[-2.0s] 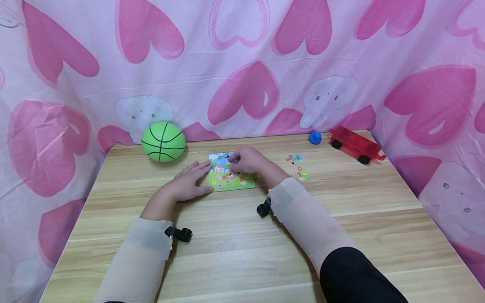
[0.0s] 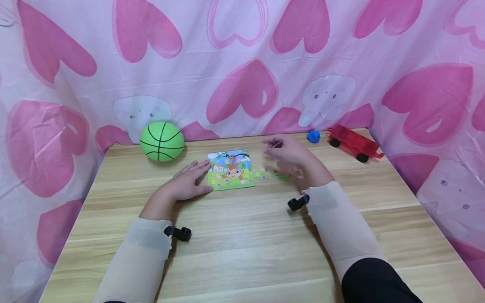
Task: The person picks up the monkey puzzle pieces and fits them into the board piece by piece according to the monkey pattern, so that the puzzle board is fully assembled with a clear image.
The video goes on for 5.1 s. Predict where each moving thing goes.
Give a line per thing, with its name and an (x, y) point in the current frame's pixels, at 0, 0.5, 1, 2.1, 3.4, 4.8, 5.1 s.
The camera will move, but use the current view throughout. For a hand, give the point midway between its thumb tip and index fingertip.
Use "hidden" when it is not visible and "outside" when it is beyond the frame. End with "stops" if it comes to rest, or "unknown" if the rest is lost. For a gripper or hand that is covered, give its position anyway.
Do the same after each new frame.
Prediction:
blue and orange puzzle piece: (294, 157) (294, 157) (294, 156) (296, 154) (241, 159) (243, 165) (243, 166)
right hand: (264, 146) (294, 146) (296, 153) (296, 152) (239, 157) (240, 167) (240, 168)

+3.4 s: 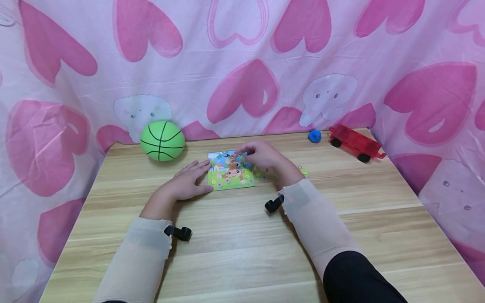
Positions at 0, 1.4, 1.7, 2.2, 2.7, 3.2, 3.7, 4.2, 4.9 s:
green flower corner puzzle piece: (261, 174) (261, 174) (261, 174) (261, 174) (261, 174) (261, 174) (261, 174) (261, 173) (255, 165)
right hand: (239, 157) (241, 167) (240, 167) (241, 168) (248, 160) (261, 168) (261, 171) (262, 172) (257, 164)

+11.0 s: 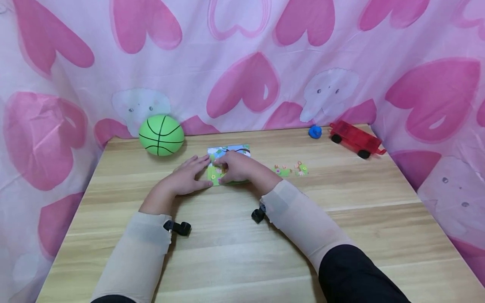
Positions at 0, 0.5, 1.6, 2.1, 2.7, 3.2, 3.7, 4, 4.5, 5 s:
right hand: (216, 175) (216, 176) (218, 176) (216, 176) (253, 156) (283, 158) (282, 168) stops

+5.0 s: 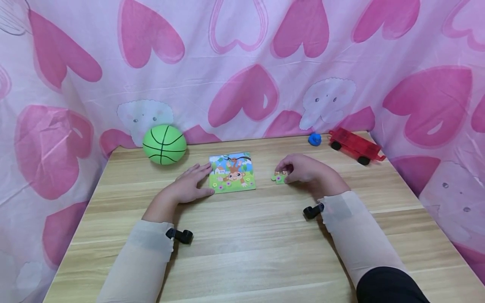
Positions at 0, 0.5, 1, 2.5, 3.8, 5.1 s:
green grass edge puzzle piece: (280, 178) (257, 178) (235, 180) (232, 182) stops
right hand: (282, 177) (256, 173) (235, 177) (232, 184) (291, 160) (303, 174)

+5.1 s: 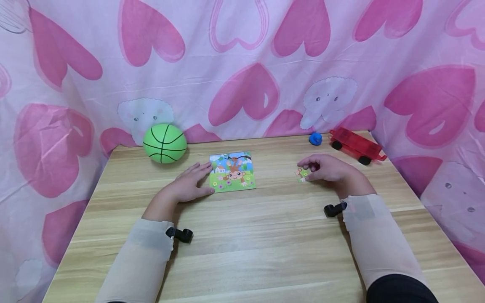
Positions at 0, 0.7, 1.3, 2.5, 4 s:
green monkey tail puzzle piece: (304, 174) (302, 174) (302, 171) (247, 169) (246, 178)
right hand: (304, 173) (303, 175) (302, 173) (246, 169) (246, 179)

